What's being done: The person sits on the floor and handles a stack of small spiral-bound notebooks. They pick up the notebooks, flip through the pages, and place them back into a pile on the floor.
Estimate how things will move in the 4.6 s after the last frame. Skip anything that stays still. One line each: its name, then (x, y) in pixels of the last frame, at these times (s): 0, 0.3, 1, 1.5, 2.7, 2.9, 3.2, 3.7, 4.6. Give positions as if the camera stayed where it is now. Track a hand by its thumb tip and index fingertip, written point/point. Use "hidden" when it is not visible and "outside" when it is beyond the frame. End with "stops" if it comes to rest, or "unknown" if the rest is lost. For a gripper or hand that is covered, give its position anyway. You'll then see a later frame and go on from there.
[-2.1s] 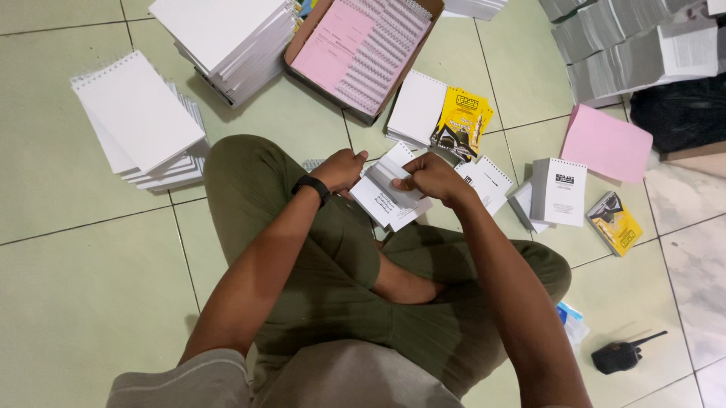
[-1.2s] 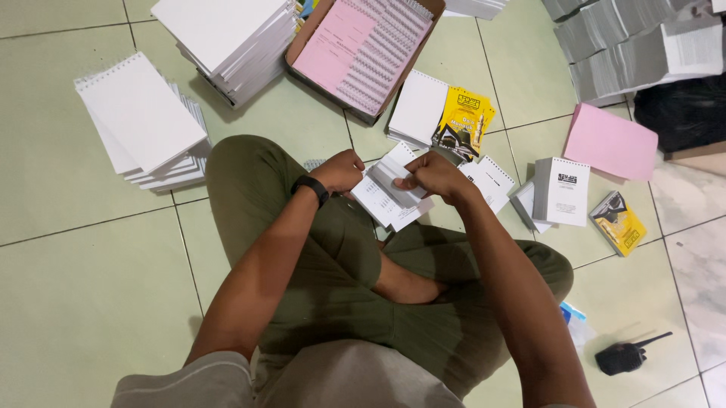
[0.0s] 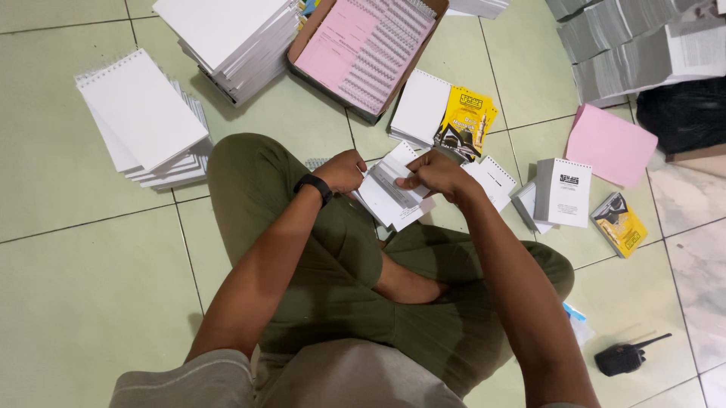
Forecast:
left hand: (360, 184)/(363, 172) (361, 183)/(363, 171) (361, 183)/(364, 171) (362, 185)/(364, 172) (386, 186)/(365, 175) (394, 172)/(379, 175) (390, 175)/(383, 173) (382, 183)/(374, 167) (382, 178)/(371, 167)

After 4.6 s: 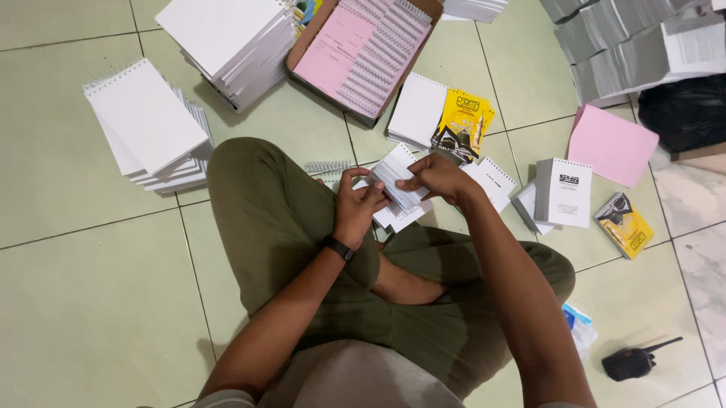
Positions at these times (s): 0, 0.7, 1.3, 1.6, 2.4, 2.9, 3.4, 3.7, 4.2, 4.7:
small white notebook with black logo: (398, 180) (397, 182) (399, 182) (398, 182) (399, 182) (399, 178) (399, 178) (419, 173) (554, 194) (577, 216)
small white notebook with black logo: (487, 186) (487, 186) (487, 186) (487, 186) (487, 186) (487, 186) (487, 186) (487, 186) (487, 186) (504, 189)
left hand: (379, 181)/(368, 170) (372, 186)/(366, 178) (377, 182)/(369, 175) (376, 182)/(367, 174) (391, 177)/(375, 187) (387, 177)/(380, 185) (367, 173)/(364, 174) (372, 198)/(356, 169) (391, 206)/(384, 188) (480, 205)/(476, 187)
right hand: (399, 186)/(397, 181) (399, 187)/(397, 182) (399, 187)/(397, 183) (396, 187)/(394, 182) (400, 187)/(399, 183) (389, 200)/(395, 189) (397, 196)/(399, 184) (431, 187)/(437, 173) (552, 214)/(569, 212) (571, 238)/(585, 243)

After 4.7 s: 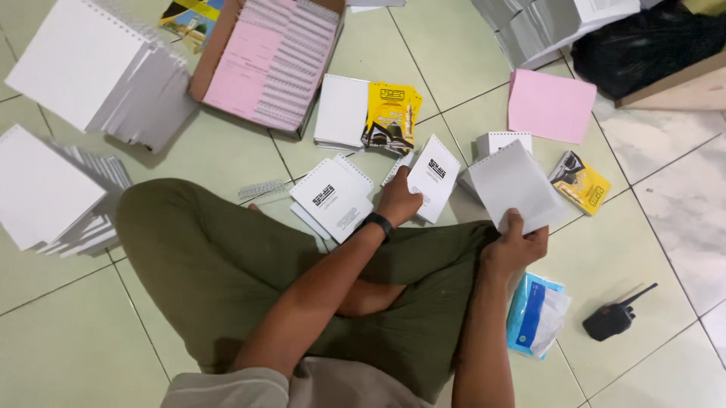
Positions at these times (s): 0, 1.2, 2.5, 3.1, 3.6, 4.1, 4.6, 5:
small white notebook with black logo: (514, 188) (331, 180) (415, 202) (484, 204) (468, 189) (480, 183) (429, 179) (425, 181)
small white notebook with black logo: (433, 177) (418, 177) (418, 177) (434, 180) (431, 180) (427, 174) hidden hidden
left hand: (420, 195)/(415, 177) (297, 179)/(290, 161) (382, 200)/(397, 196) (418, 183)/(409, 161) (418, 177)/(410, 161) (424, 156)/(410, 151) (399, 172)/(399, 159) (320, 184)/(322, 178)
right hand: (512, 212)/(526, 214) (356, 192)/(358, 181) (441, 197)/(437, 182) (499, 210)/(519, 190) (481, 186)/(499, 168) (500, 189)/(523, 171) (438, 187)/(465, 178) (393, 194)/(400, 174)

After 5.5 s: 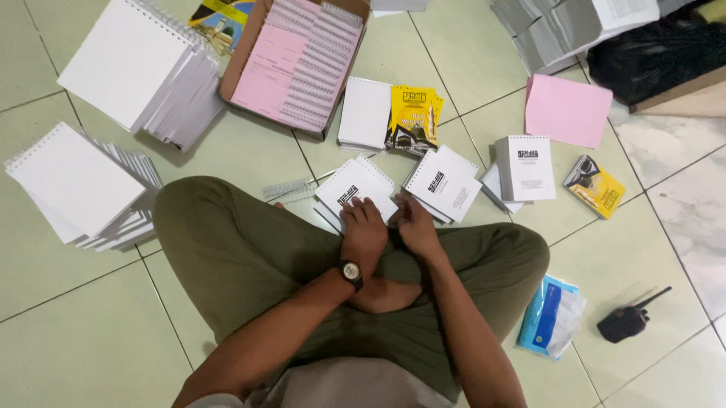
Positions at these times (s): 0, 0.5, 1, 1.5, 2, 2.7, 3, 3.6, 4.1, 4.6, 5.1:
small white notebook with black logo: (355, 194) (355, 192) (364, 204) (363, 200) (363, 196) (364, 194) (364, 192) (363, 191) (363, 189) (369, 194) (329, 146)
small white notebook with black logo: hidden hidden hidden hidden hidden hidden hidden hidden (371, 218) (373, 220) (399, 195)
left hand: (370, 216)/(366, 201) (367, 220)/(358, 208) (363, 212)/(358, 196) (361, 208)/(358, 194) (361, 206)/(356, 197) (363, 206)/(360, 194) (366, 207)/(360, 189) (365, 206)/(359, 189) (364, 205)/(359, 192) (368, 213)/(364, 199) (324, 176)/(314, 148)
right hand: (403, 222)/(398, 195) (386, 221)/(383, 206) (385, 220)/(383, 206) (387, 221)/(384, 209) (386, 222)/(384, 207) (385, 220)/(383, 208) (385, 219)/(383, 208) (384, 219)/(383, 207) (384, 219)/(383, 208) (380, 215)/(385, 206) (417, 216)/(427, 208)

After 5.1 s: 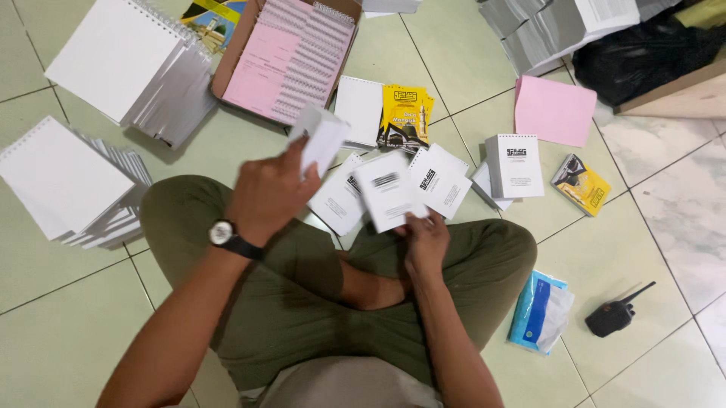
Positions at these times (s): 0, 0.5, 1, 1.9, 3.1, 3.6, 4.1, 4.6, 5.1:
small white notebook with black logo: (319, 138) (333, 154) (337, 159) (357, 187) (361, 194) stops
small white notebook with black logo: (389, 190) (440, 182) stops
left hand: (313, 168)/(303, 141) (331, 178)/(323, 156) (338, 183)/(333, 166) (360, 214)/(357, 202) (366, 200)/(356, 199) stops
right hand: (406, 211)/(416, 204) (436, 200)/(441, 203) (438, 203)/(450, 218) (409, 199)/(376, 209) stops

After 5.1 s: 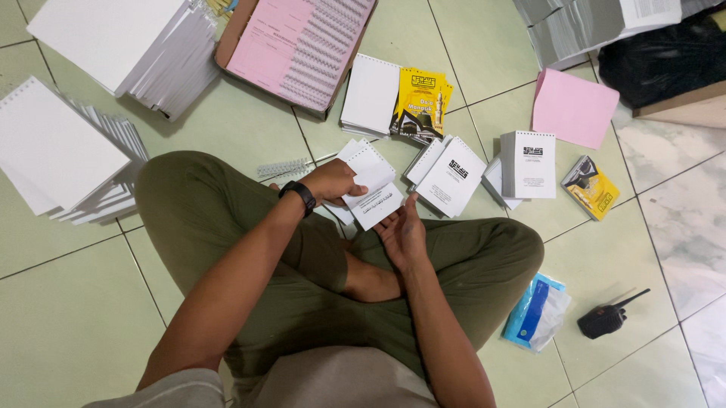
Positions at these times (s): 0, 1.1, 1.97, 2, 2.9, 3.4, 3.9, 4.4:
left hand: (370, 190)/(360, 189) (365, 189)/(359, 185) (365, 190)/(358, 186) (365, 191)/(358, 186) (377, 217)/(382, 200) (377, 221)/(374, 204) (365, 210)/(395, 196) (364, 190)/(365, 190)
right hand: (419, 192)/(384, 195) (418, 192)/(386, 194) (385, 202)/(380, 196) (383, 203)/(380, 197) (385, 200)/(384, 204) (387, 200)/(382, 199) (420, 192)/(387, 194) (395, 199)/(401, 189)

